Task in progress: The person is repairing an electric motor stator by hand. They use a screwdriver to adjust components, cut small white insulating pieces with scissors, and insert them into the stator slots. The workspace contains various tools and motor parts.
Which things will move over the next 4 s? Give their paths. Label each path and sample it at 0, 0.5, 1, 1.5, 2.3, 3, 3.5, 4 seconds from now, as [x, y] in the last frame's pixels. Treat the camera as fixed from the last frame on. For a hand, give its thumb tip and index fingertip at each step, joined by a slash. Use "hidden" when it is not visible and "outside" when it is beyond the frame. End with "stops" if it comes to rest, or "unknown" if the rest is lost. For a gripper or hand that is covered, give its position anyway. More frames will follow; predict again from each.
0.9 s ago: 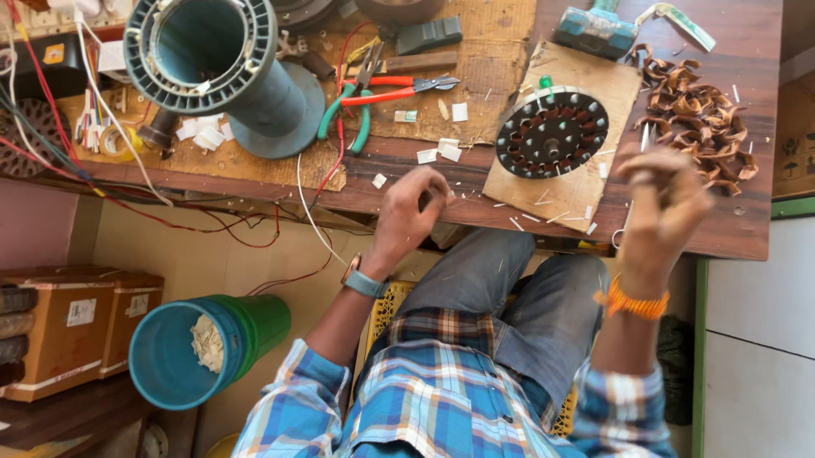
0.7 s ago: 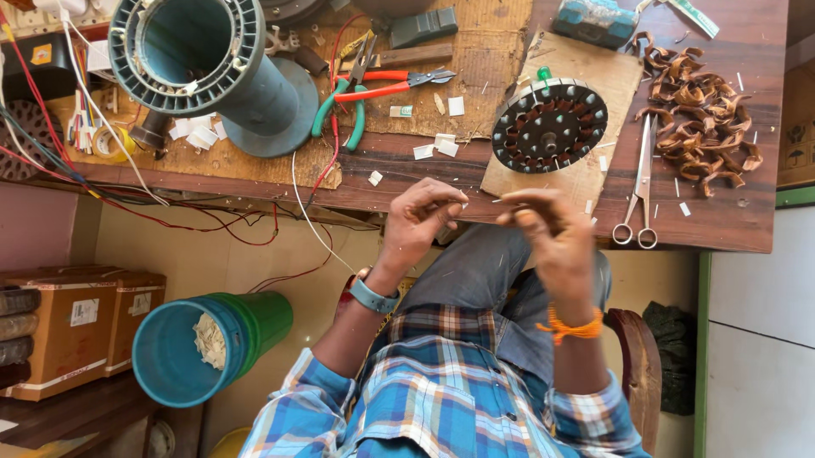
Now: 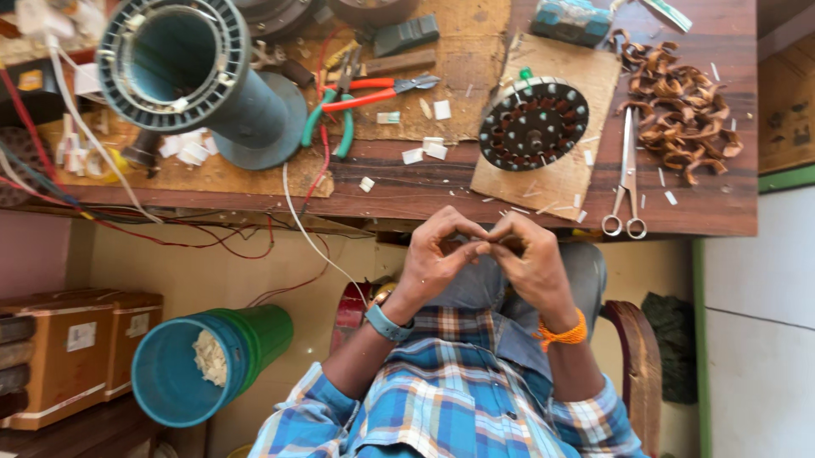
steel scissors: [627, 181] [627, 181] [630, 219] [547, 291] [523, 294] [518, 289] [620, 270] [564, 250]
small white insulating paper piece: hidden hidden [500, 264] [514, 246] [513, 255] [507, 252] [503, 262] hidden
left hand: [483, 244]/[483, 236] [494, 265]/[497, 262] [497, 253]/[506, 252] [511, 243]/[516, 231] [511, 246]/[510, 243] [505, 240]/[503, 239] [499, 264]/[507, 228] [510, 291]/[517, 289]
right hand: [485, 244]/[488, 240] [596, 230]/[610, 236] [611, 263]/[656, 223] [527, 349]/[515, 313] [516, 364]/[496, 325] [512, 361]/[503, 333] [541, 300]/[544, 264] [527, 288]/[529, 268]

